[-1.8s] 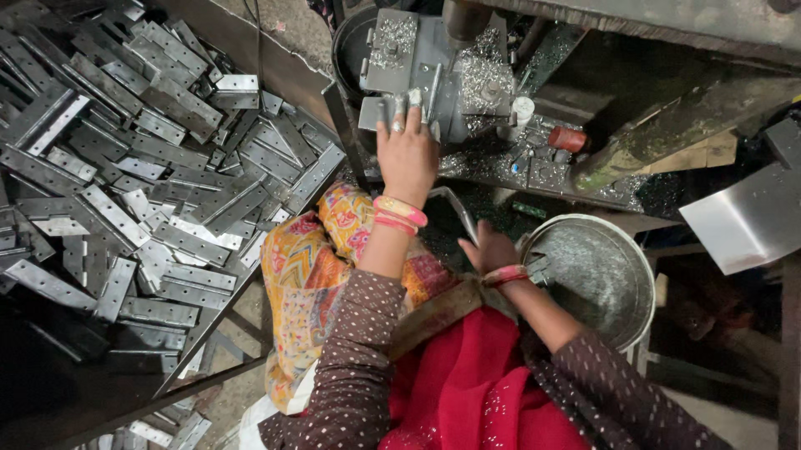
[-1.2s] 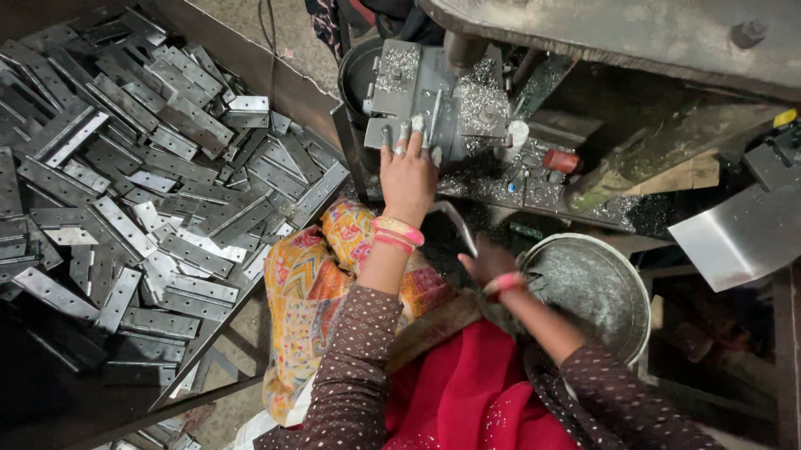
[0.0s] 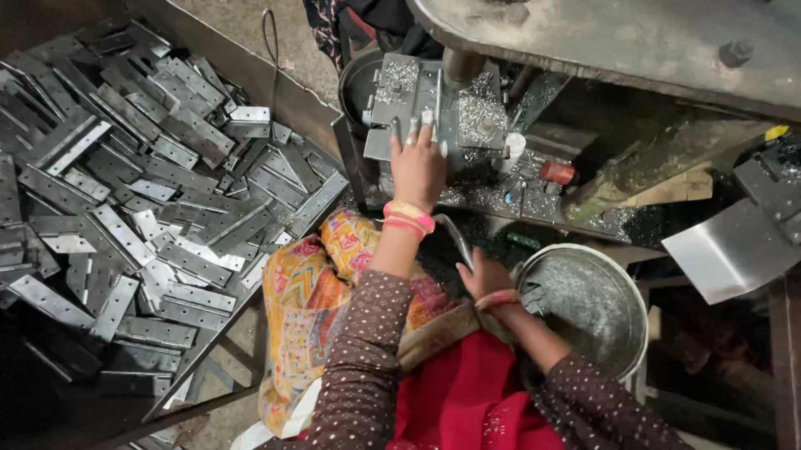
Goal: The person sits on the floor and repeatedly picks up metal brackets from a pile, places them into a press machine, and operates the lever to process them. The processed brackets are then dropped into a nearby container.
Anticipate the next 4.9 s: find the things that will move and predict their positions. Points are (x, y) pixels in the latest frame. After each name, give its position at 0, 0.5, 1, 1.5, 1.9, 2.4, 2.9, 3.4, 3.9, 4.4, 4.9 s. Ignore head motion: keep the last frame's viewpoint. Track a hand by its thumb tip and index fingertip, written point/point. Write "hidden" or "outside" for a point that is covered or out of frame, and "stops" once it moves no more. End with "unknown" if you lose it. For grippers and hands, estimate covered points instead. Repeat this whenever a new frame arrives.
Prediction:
bent metal press lever: (451, 226) (452, 225) (455, 204) (456, 208) (449, 214) (453, 215) (449, 231) (449, 228) (451, 227) (449, 215) (449, 212)
steel hinge bracket: (437, 100) (435, 85) (432, 81) (432, 81) (432, 81) (432, 81) (432, 81) hidden hidden hidden hidden
steel hinge bracket: hidden hidden hidden (245, 208) (282, 160) (432, 149) (429, 132) (431, 117) (434, 104) (434, 87) (436, 110)
left hand: (440, 152)/(435, 155) (432, 129)/(431, 133) (302, 172)/(301, 162) (259, 231)/(246, 206) (303, 187)/(279, 156) (446, 175)/(425, 165) (433, 160)/(424, 150) (431, 149)/(426, 146) (435, 140)/(433, 139) (429, 133)/(428, 137) (434, 163)/(431, 159)
right hand: (455, 260)/(473, 248) (456, 260)/(477, 240) (469, 250)/(493, 239) (469, 251)/(489, 243) (458, 255)/(481, 243) (453, 252)/(477, 233) (449, 267)/(468, 252) (454, 265)/(472, 257) (456, 261)/(477, 242) (454, 260)/(476, 247) (466, 232)/(490, 214)

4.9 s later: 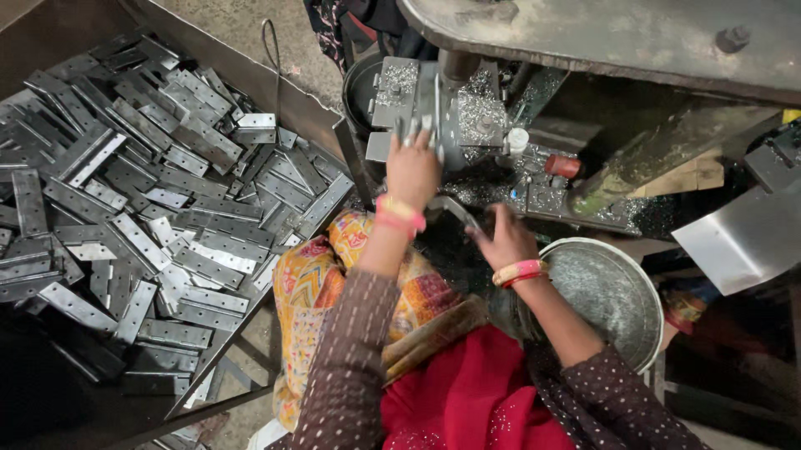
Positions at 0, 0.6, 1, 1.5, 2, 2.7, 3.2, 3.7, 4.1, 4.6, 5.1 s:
bent metal press lever: (453, 207) (453, 208) (454, 207) (456, 226) (457, 220) (457, 223) (458, 220) (458, 210) (457, 210) (460, 217) (467, 193)
steel hinge bracket: (436, 106) (430, 116) (413, 136) (428, 128) (430, 114) (436, 98) (436, 86) (436, 86) (434, 86) stops
left hand: (436, 159)/(433, 156) (437, 145)/(435, 133) (425, 173)/(404, 151) (433, 166)/(421, 162) (436, 148)/(425, 139) (440, 145)/(438, 143) (440, 126)/(437, 128) (439, 130)/(433, 130) (439, 128)/(434, 123) (442, 132)/(438, 124) (245, 203)/(213, 181)
right hand: (470, 227)/(494, 208) (469, 226)/(498, 200) (467, 230)/(492, 207) (461, 261)/(480, 247) (460, 258)/(479, 233) (460, 264)/(480, 250) (464, 251)/(484, 233) (465, 252)/(488, 234) (465, 258)/(488, 230) (464, 257)/(485, 245) (483, 240)/(507, 221)

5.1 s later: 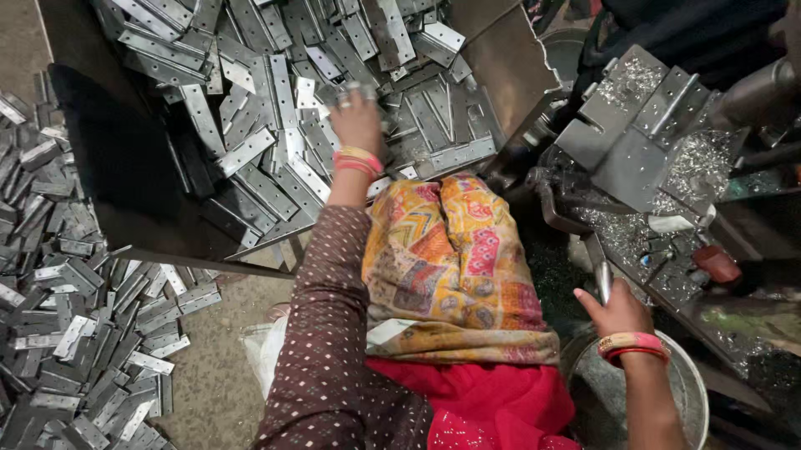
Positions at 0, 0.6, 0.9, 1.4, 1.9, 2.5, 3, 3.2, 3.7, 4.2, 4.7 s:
bent metal press lever: (591, 238) (586, 237) (586, 241) (574, 245) (575, 257) (573, 244) (567, 250) (568, 254) (568, 249) (572, 262) (561, 263)
steel hinge bracket: hidden (393, 154) (397, 150) (448, 134) (634, 170) (630, 182) (630, 182) (630, 182) (630, 182) (623, 170) (622, 164)
small metal hinge piece: hidden hidden hidden hidden hidden (455, 131) (564, 228) (632, 280) hidden hidden hidden
left hand: (382, 118)/(368, 79) (376, 156)/(362, 131) (392, 132)/(381, 114) (431, 151)/(439, 138) (614, 209)/(632, 192) (445, 151)/(454, 117) (550, 255)/(569, 207) (606, 284)/(637, 269) (573, 244)/(584, 214) (623, 201)/(606, 192) (593, 200)/(588, 187)
right hand: (577, 291)/(611, 288) (574, 291)/(607, 292) (570, 291)/(601, 292) (559, 290)/(588, 290) (555, 291)/(585, 299) (557, 294)/(591, 294) (550, 292)/(576, 293) (540, 289)/(558, 288) (550, 296)/(577, 298) (553, 296)/(579, 294) (542, 300)/(565, 301)

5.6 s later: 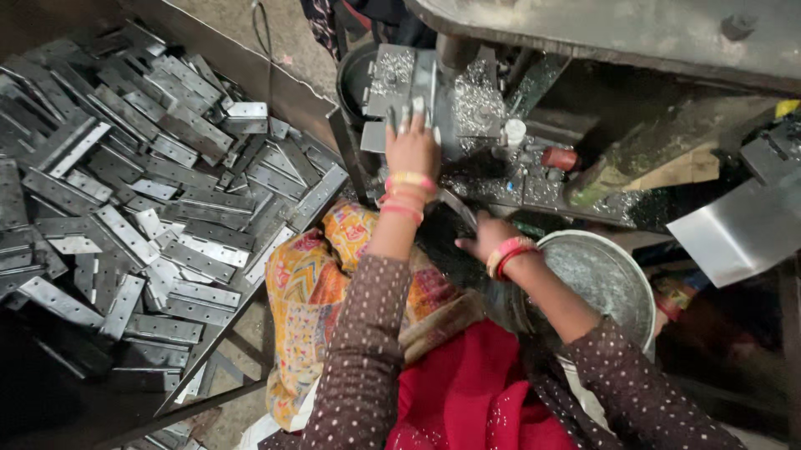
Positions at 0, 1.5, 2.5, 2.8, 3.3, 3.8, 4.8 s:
steel hinge bracket: (431, 95) (429, 75) (415, 123) (424, 132) (427, 119) (428, 103) (430, 79)
left hand: (435, 133)/(429, 134) (429, 119)/(429, 118) (443, 129)/(435, 113) (430, 164)/(410, 152) (428, 157)/(418, 145) (428, 142)/(422, 137) (431, 122)/(426, 124)
right hand: (456, 244)/(480, 227) (449, 253)/(471, 233) (468, 224)/(492, 199) (465, 227)/(485, 204) (456, 259)/(474, 244) (456, 251)/(475, 240) (456, 246)/(480, 227)

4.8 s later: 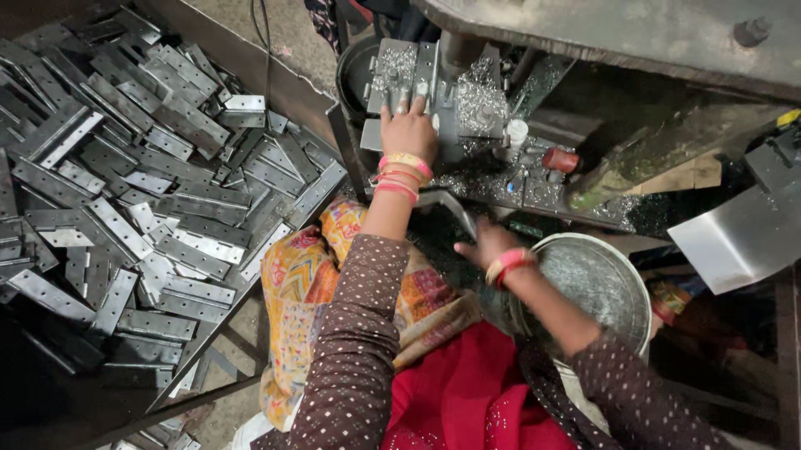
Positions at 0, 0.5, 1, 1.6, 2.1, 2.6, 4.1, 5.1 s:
yellow patterned cloth: (328, 288) (328, 288) (328, 288) (348, 307) (346, 307) (355, 305) (374, 300) (389, 329)
left hand: (432, 121)/(428, 123) (430, 117)/(429, 118) (379, 189)/(379, 178) (285, 335)/(283, 316) (284, 338)/(279, 320) (287, 338)/(281, 321) (325, 409)/(338, 385) outside
right hand: (455, 247)/(479, 228) (455, 251)/(479, 234) (474, 243)/(467, 253) (469, 341)/(471, 321) (479, 333)/(482, 320) (492, 334)/(495, 316) (544, 353)/(529, 330) outside

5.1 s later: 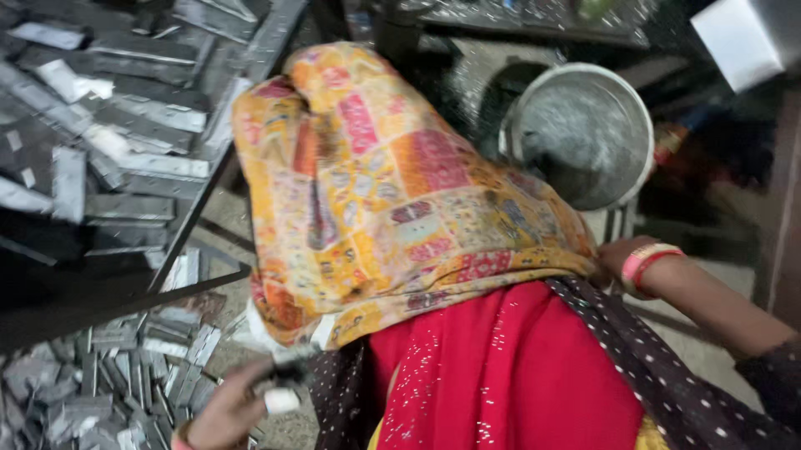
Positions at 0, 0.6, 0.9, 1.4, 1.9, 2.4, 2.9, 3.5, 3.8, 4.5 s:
bent metal press lever: hidden outside outside outside outside outside (440, 43) (440, 45) (440, 23) (439, 44)
steel hinge bracket: hidden hidden (161, 84) (186, 86) (258, 8) outside outside outside outside outside
yellow patterned cloth: (388, 200) (383, 177) (396, 162) (396, 183) stops
left hand: (287, 394)/(300, 357) (222, 188)/(191, 165) (196, 100)/(127, 55) (187, 91)/(165, 70) (262, 53)/(265, 30) outside outside outside outside outside
right hand: (617, 275)/(611, 270) (381, 312)/(354, 305) (371, 289)/(353, 293) (372, 286)/(358, 289) (430, 1)/outside (465, 6)/(484, 7) (454, 91)/(470, 80) (450, 90)/(467, 69) (454, 72)/(471, 58) (451, 87)/(468, 73)

